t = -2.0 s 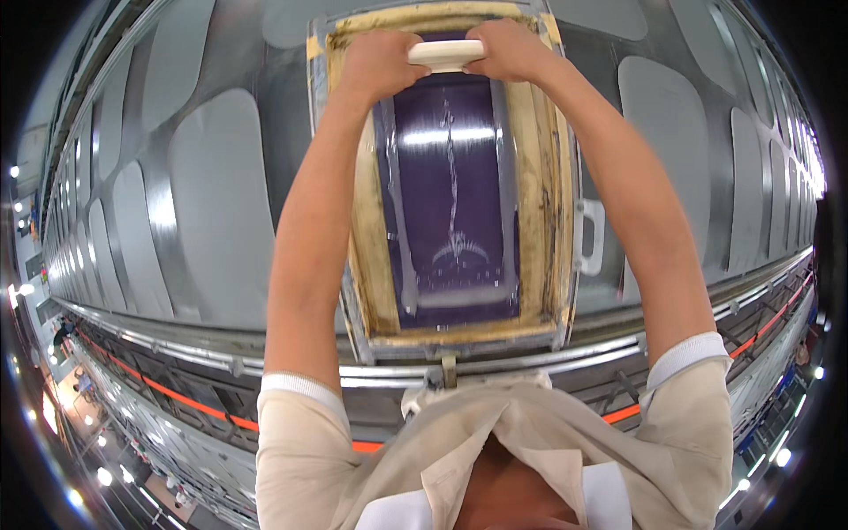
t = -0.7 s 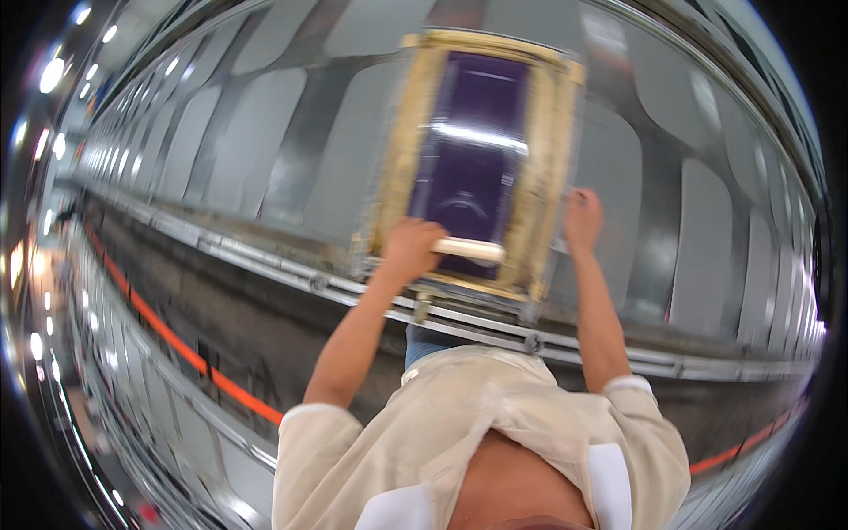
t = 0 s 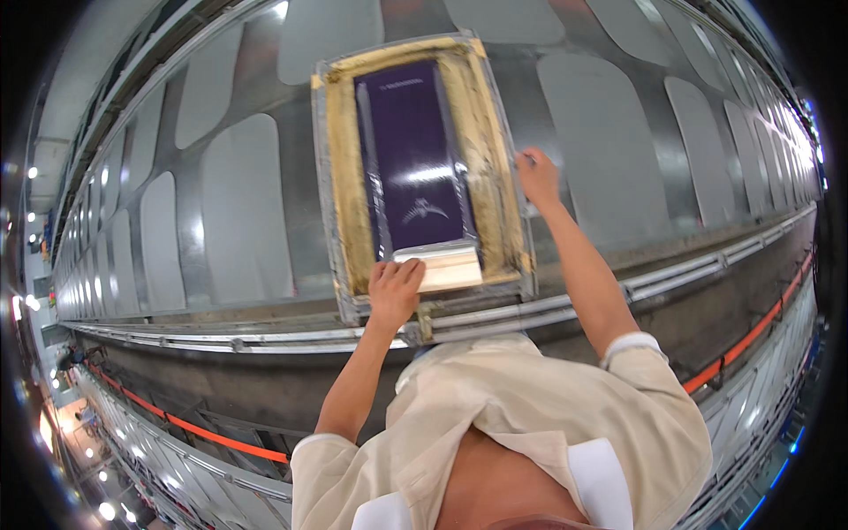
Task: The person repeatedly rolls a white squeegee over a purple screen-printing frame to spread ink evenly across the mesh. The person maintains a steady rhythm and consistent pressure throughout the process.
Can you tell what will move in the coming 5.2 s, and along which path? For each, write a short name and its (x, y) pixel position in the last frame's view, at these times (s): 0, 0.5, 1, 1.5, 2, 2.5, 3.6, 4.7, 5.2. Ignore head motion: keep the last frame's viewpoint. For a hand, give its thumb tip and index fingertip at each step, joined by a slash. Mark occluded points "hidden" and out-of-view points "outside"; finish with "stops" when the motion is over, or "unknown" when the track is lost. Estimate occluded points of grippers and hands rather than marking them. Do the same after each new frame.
white squeegee: (439, 269) (407, 75) (412, 95) (444, 260) (405, 65) (409, 90) (447, 258) (270, 244) (256, 113)
wooden printing frame with purple screen: (415, 170) (418, 171) (418, 171) (418, 171) (418, 171) (418, 171) (428, 169) (289, 198) (273, 201)
left hand: (410, 285)/(421, 265) (389, 88)/(387, 77) (396, 109)/(391, 100) (423, 268)/(422, 258) (391, 79)/(385, 67) (397, 103)/(390, 93) (419, 274)/(419, 261) (254, 257)/(256, 243) (248, 128)/(245, 118)
right hand: (516, 156)/(521, 156) (427, 79)/(427, 60) (430, 103)/(433, 93) (470, 262)/(464, 249) (425, 74)/(428, 63) (428, 100)/(431, 90) (531, 146)/(540, 154) (354, 180)/(368, 181) (262, 115)/(266, 102)

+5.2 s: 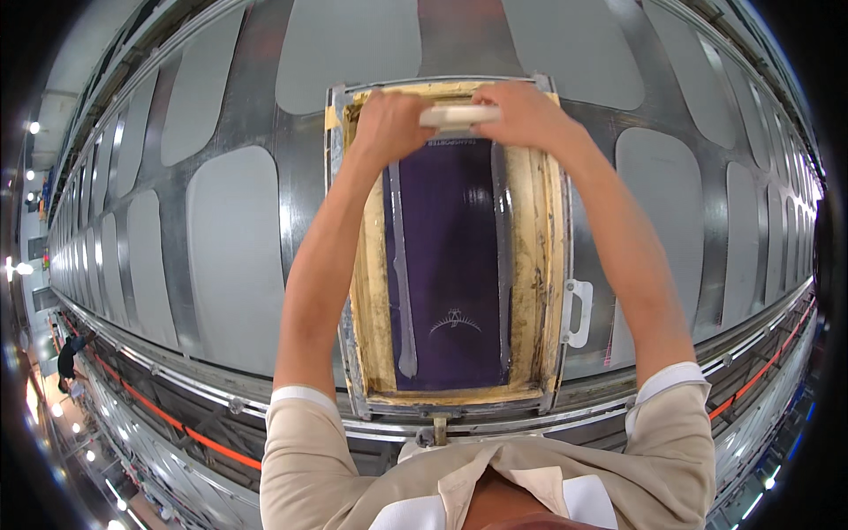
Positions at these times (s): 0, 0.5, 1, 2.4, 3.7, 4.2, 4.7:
white squeegee: (458, 118) (466, 220) (468, 327) (484, 353) (273, 375) (244, 178) (249, 159)
wooden printing frame with purple screen: (449, 249) (449, 249) (449, 249) (463, 248) (273, 248) (261, 256) (261, 256)
left hand: (432, 132)/(428, 115) (444, 234)/(439, 226) (441, 332)/(442, 324) (450, 360)/(449, 350) (257, 377)/(255, 369) (225, 186)/(226, 180) (235, 175)/(233, 161)
right hand: (479, 129)/(480, 108) (489, 232)/(492, 218) (493, 331)/(496, 322) (559, 276)/(578, 251) (352, 256)/(362, 257) (251, 197)/(259, 167) (265, 168)/(270, 154)

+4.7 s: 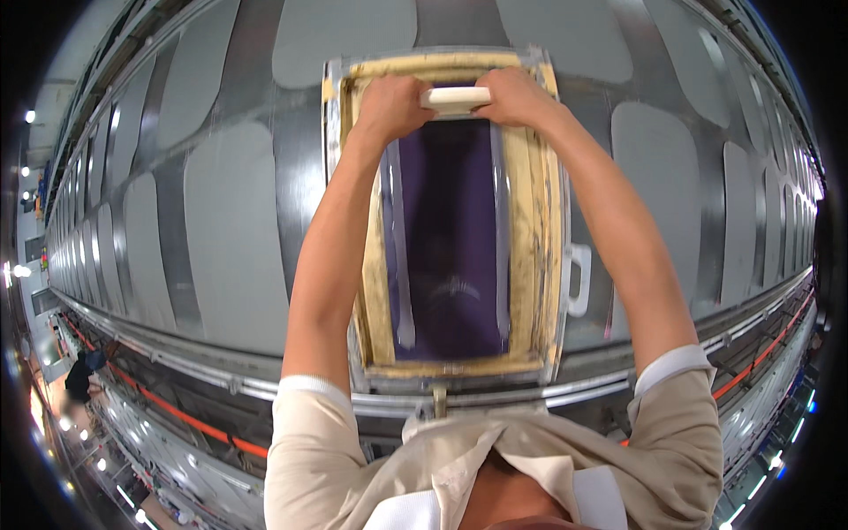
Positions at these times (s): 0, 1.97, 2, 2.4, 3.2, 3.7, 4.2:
white squeegee: (454, 99) (471, 330) (472, 330) (472, 340) (260, 354) (232, 168) (233, 130)
wooden printing frame with purple screen: (447, 217) (447, 217) (447, 217) (456, 208) (266, 222) (270, 231) (270, 231)
left hand: (431, 114)/(426, 98) (433, 339)/(442, 327) (433, 338)/(441, 326) (432, 345)/(436, 336) (244, 356)/(244, 349) (214, 179)/(216, 169) (221, 148)/(220, 133)
right hand: (478, 114)/(483, 101) (531, 276)/(545, 248) (555, 238)/(573, 217) (586, 211)/(591, 215) (330, 227)/(343, 228) (280, 188)/(290, 164) (246, 137)/(252, 123)

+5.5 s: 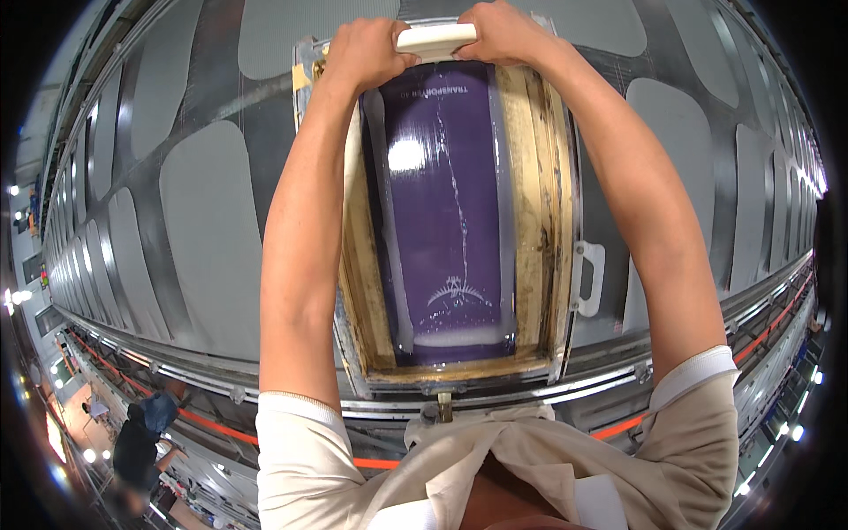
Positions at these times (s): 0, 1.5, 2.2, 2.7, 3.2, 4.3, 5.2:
white squeegee: (436, 40) (335, 336) (261, 346) (211, 120) (217, 288) (262, 331) (225, 261)
wooden printing frame with purple screen: (441, 205) (311, 208) (243, 235) (236, 241) stops
left hand: (417, 60)/(408, 37) (311, 346)/(310, 332) (246, 352)/(243, 339) (199, 137)/(196, 126) (208, 305)/(207, 293) (236, 312)/(258, 322) (212, 275)/(207, 263)
right hand: (465, 55)/(468, 41) (453, 211)/(460, 205) (341, 233)/(357, 230) (524, 352)/(535, 341) (563, 374)/(583, 370) (563, 357)/(589, 361) (561, 359)/(584, 364)

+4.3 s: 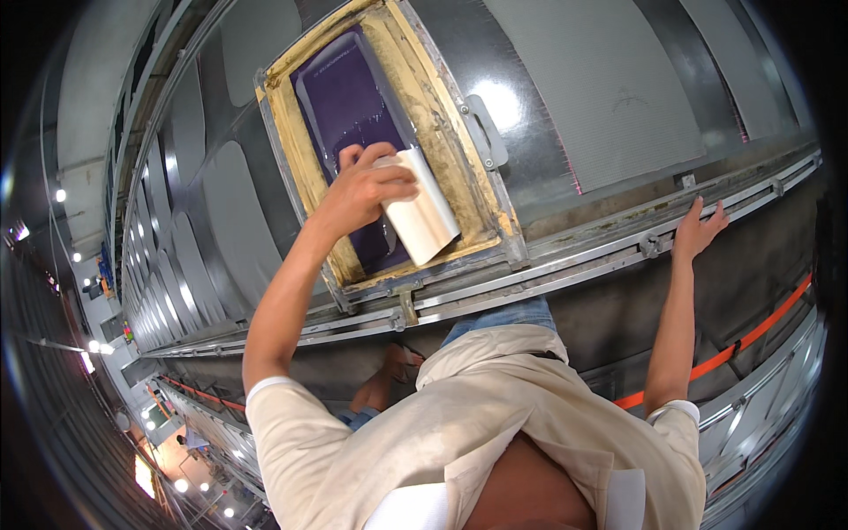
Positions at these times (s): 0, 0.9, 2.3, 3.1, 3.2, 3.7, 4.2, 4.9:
white squeegee: (416, 205) (363, 151) (319, 169) (360, 129) (335, 86) (319, 35) (386, 169) (361, 138)
left hand: (382, 193)/(413, 190) (349, 169)/(342, 158) (314, 187)/(311, 172) (342, 150)/(338, 136) (329, 109)/(325, 100) (313, 54)/(305, 47) (366, 182)/(365, 175) (351, 157)/(343, 145)
right hand: (699, 196)/(720, 200) (697, 204)/(716, 205) (697, 218)/(700, 205) (385, 80)/(382, 49) (346, 80)/(340, 54) (342, 28)/(345, 19) (415, 162)/(407, 153) (384, 135)/(389, 125)

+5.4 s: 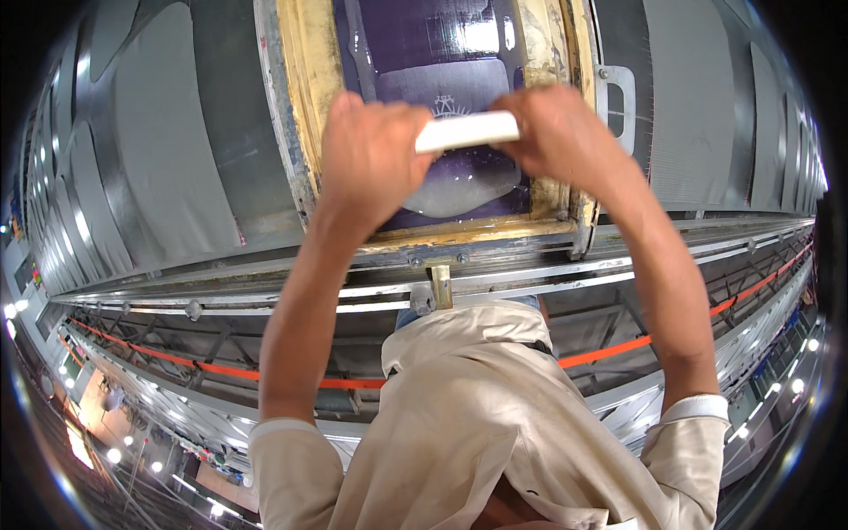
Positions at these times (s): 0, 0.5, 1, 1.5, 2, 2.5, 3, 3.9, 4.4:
white squeegee: (465, 131) (462, 85) (462, 106) (474, 216) outside outside outside (471, 235) (445, 89)
left hand: (435, 147)/(423, 135) (424, 105)/(415, 84) (424, 115)/(422, 103) (420, 232)/(437, 205) outside outside outside (428, 254)/(443, 233) (393, 117)/(416, 82)
right hand: (509, 138)/(498, 121) (498, 98)/(499, 81) (507, 111)/(501, 96) (527, 227)/(503, 193) outside outside outside (598, 33)/(594, 41) (608, 54)/(605, 62)

